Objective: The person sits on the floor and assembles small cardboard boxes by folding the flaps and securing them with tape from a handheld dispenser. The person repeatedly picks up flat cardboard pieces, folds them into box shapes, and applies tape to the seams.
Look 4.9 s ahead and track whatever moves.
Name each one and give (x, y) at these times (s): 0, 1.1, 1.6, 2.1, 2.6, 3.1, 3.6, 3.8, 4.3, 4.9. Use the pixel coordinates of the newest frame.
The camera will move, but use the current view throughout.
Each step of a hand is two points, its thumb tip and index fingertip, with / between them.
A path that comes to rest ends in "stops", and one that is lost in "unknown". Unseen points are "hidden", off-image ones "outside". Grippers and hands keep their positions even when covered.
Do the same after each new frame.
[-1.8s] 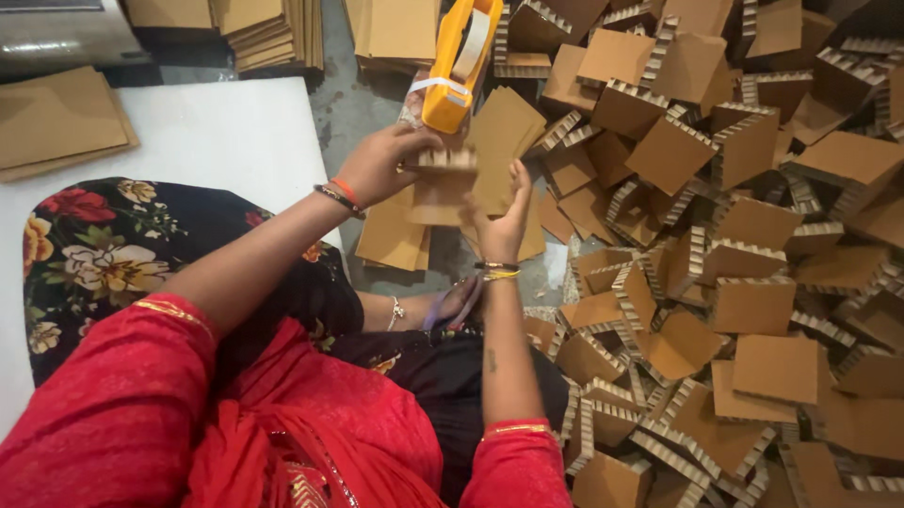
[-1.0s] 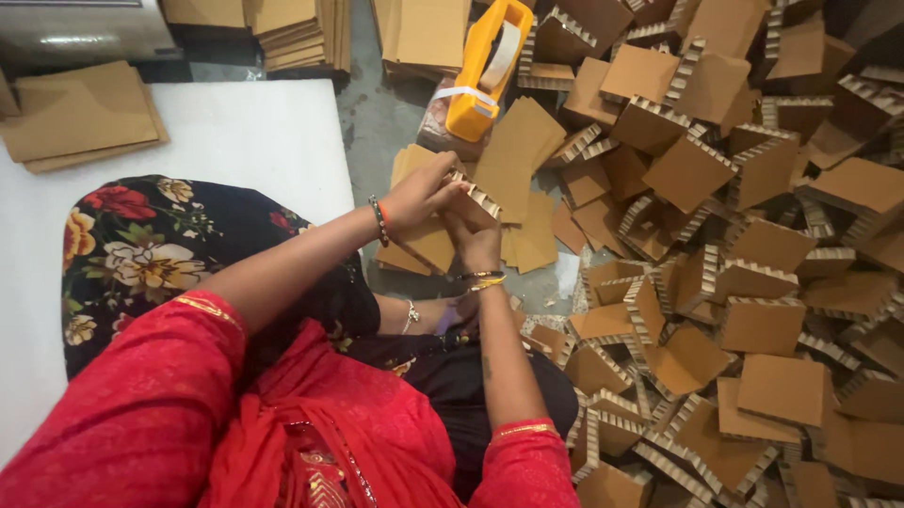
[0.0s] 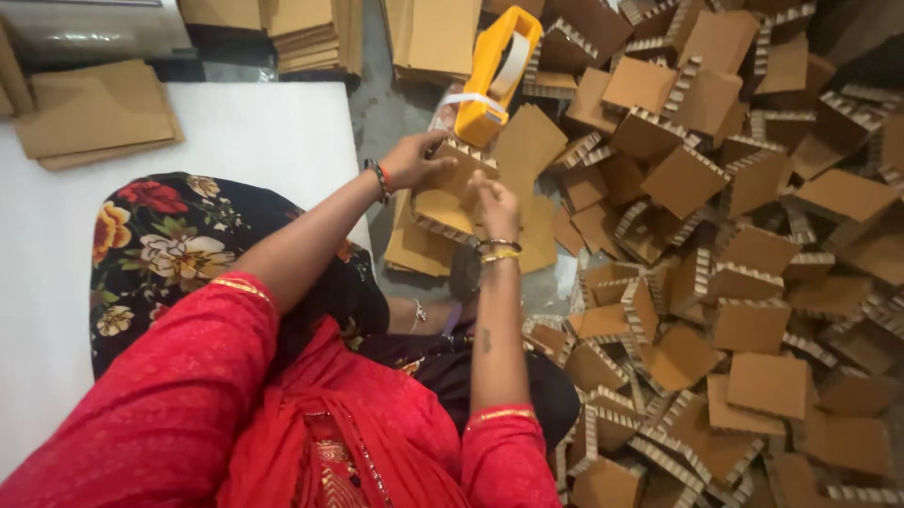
honeycomb cardboard corner piece: (452, 190) (506, 231) (464, 217) (464, 188) (449, 185) (459, 185) (490, 203) (506, 243) (466, 105) hidden
left hand: (453, 165)/(454, 141) (492, 232)/(516, 230) (469, 221)/(487, 178) (445, 197)/(459, 158) (443, 192)/(453, 148) (446, 207)/(457, 160) (464, 242)/(496, 196) (469, 280)/(514, 251) (461, 193)/(487, 142) (418, 140)/(412, 119)
right hand: (479, 170)/(472, 184) (528, 208)/(524, 198) (482, 227)/(496, 204) (501, 176)/(502, 162) (483, 158)/(478, 168) (477, 159)/(489, 155) (494, 189)/(489, 182) (501, 236)/(494, 221) (582, 231)/(581, 222) (590, 225)/(618, 223)

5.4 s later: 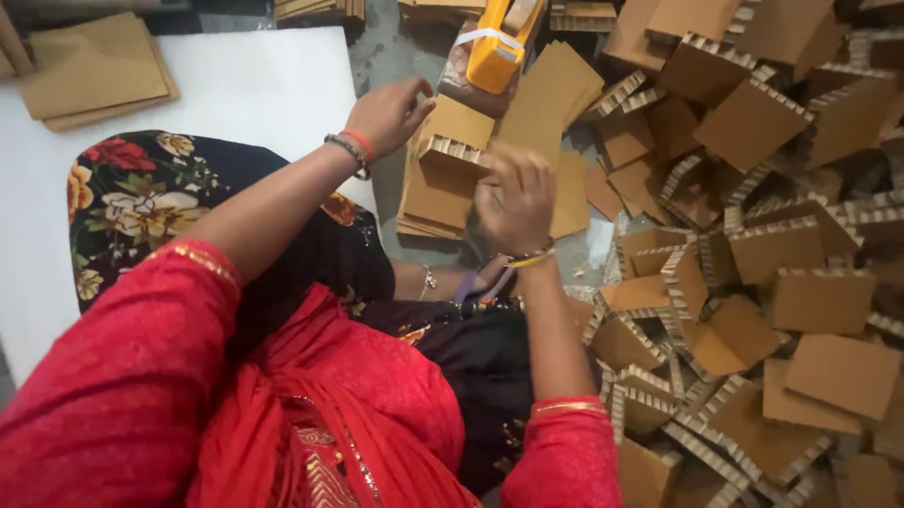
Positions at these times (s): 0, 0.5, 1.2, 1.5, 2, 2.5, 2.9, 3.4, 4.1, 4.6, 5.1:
honeycomb cardboard corner piece: (452, 172) (432, 193) (445, 183) (449, 183) (434, 192) (454, 186) (471, 170) (477, 187) (480, 173) (473, 159) (468, 156)
thin tan cardboard sheet: hidden (529, 160) (521, 153) (541, 153) (462, 203) (436, 204) (448, 201) (448, 215) (460, 200) (467, 178) (457, 181)
left hand: (434, 108)/(428, 98) (458, 131)/(461, 101) (439, 149)/(457, 132) (443, 150)/(455, 136) (446, 162)/(469, 145) (463, 183)/(464, 149) (454, 171)/(472, 121) (466, 201)/(484, 152) (461, 168)/(468, 132) (464, 156)/(463, 150) (457, 157)/(461, 143)
right hand: (488, 189)/(491, 166) (459, 193)/(461, 163) (530, 174)/(560, 165) (572, 171)/(584, 166) (473, 207)/(507, 173) (448, 181)/(483, 175) (470, 186)/(476, 163) (481, 189)/(479, 167) (479, 175)/(487, 162) (565, 67)/(554, 87) (470, 153)/(505, 143)

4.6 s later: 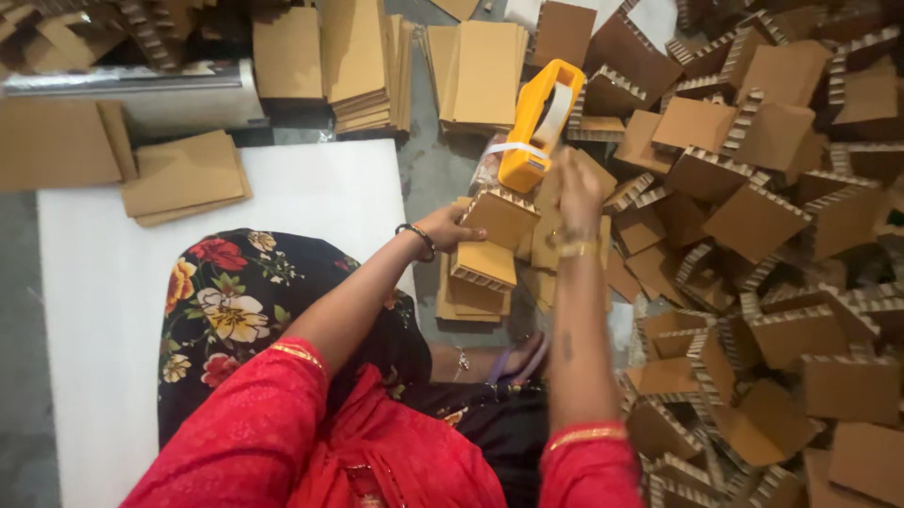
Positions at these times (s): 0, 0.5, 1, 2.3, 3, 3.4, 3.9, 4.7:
honeycomb cardboard corner piece: (492, 237) (487, 234) (495, 236) (494, 250) (483, 226) (492, 229) (490, 238) (514, 275)
left hand: (484, 235)/(482, 229) (478, 236)/(480, 222) (483, 240)/(497, 209) (482, 236)/(496, 215) (483, 210)/(479, 183) (492, 214)/(489, 187) (477, 227)/(494, 204) (509, 264)/(536, 255)
right hand: (571, 159)/(561, 175) (490, 232)/(520, 222) (520, 180)/(522, 188) (530, 261)/(572, 231) (541, 143)/(539, 147) (507, 228)/(510, 243) (521, 173)/(514, 180) (566, 243)/(555, 238)

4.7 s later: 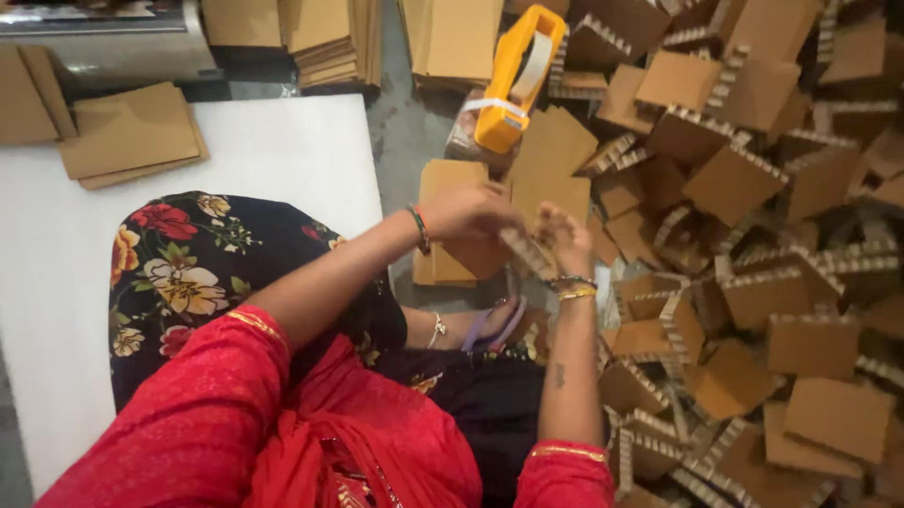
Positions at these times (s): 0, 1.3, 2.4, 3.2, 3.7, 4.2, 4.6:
honeycomb cardboard corner piece: (501, 248) (480, 183) (529, 261) hidden hidden hidden hidden
honeycomb cardboard corner piece: hidden hidden hidden (695, 313) (508, 257) (459, 251) (461, 250)
left hand: (496, 238)/(523, 228) (474, 190)/(481, 137) (503, 307)/(540, 293) unknown
right hand: (556, 213)/(545, 208) (522, 157)/(521, 181) (563, 229)/(543, 230) (673, 305)/(715, 304) (554, 259)/(549, 241) (488, 247)/(475, 214) (471, 247)/(479, 209)

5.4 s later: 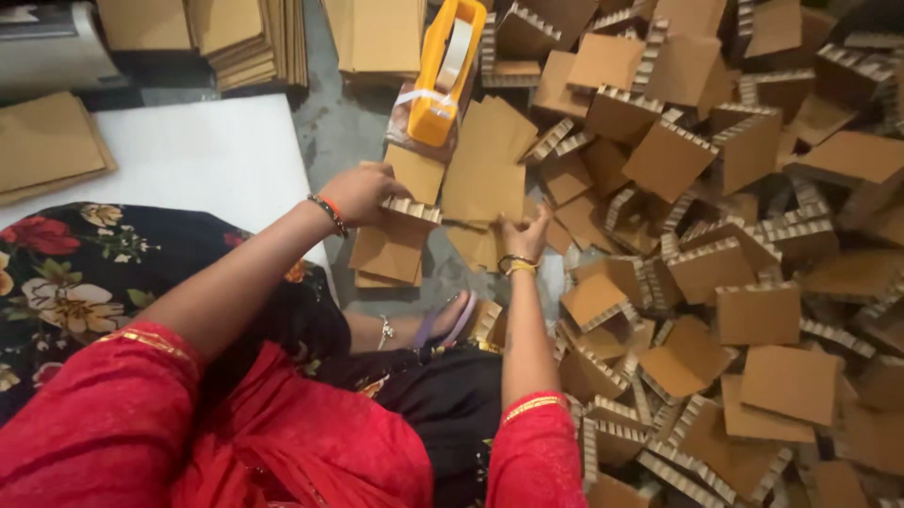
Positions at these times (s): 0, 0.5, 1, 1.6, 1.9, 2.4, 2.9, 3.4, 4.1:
honeycomb cardboard corner piece: (397, 234) (389, 229) (422, 226) (424, 211) (432, 209) (428, 208) (430, 199) (430, 211) (448, 244)
thin tan cardboard sheet: (486, 193) (419, 228) (408, 250) (409, 241) (414, 240) (421, 227) (422, 222) (421, 235) hidden
left hand: (388, 216)/(408, 202) (398, 216)/(412, 192) (394, 228)/(421, 202) (416, 212)/(422, 178) (419, 214)/(425, 181) (415, 207)/(415, 179) (418, 203)/(421, 167) (419, 212)/(420, 173) (439, 235)/(458, 225)
right hand: (504, 211)/(538, 203) (447, 219)/(472, 194) (426, 232)/(438, 216) (425, 223)/(439, 199) (429, 217)/(436, 200) (484, 73)/(491, 83) (448, 179)/(448, 202) (471, 138)/(464, 148) (487, 231)/(494, 206)

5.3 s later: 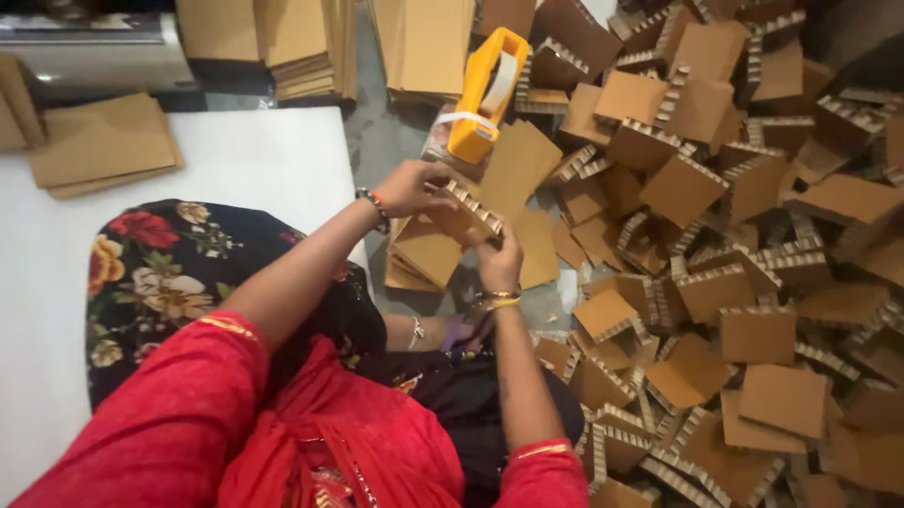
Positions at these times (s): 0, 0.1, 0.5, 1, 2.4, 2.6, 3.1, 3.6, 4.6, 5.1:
honeycomb cardboard corner piece: (452, 223) (452, 210) (452, 211) (452, 211) (461, 206) (467, 207) (462, 207) (455, 202) (494, 244) (506, 252)
left hand: (453, 206)/(460, 182) (452, 194)/(456, 170) (450, 188)/(447, 166) (444, 188)/(445, 162) (464, 214)/(479, 163) (459, 209)/(477, 165) (446, 210)/(466, 170) (448, 208)/(458, 161) (461, 285)/(510, 243) (489, 300)/(540, 261)
right hand: (476, 222)/(491, 207) (496, 189)/(509, 176) (518, 113)/(509, 132) (461, 207)/(484, 205) (484, 218)/(504, 199) (488, 215)/(499, 203) (499, 191)/(505, 181) (478, 187)/(482, 203) (559, 235)/(517, 234) (526, 259)/(526, 241)

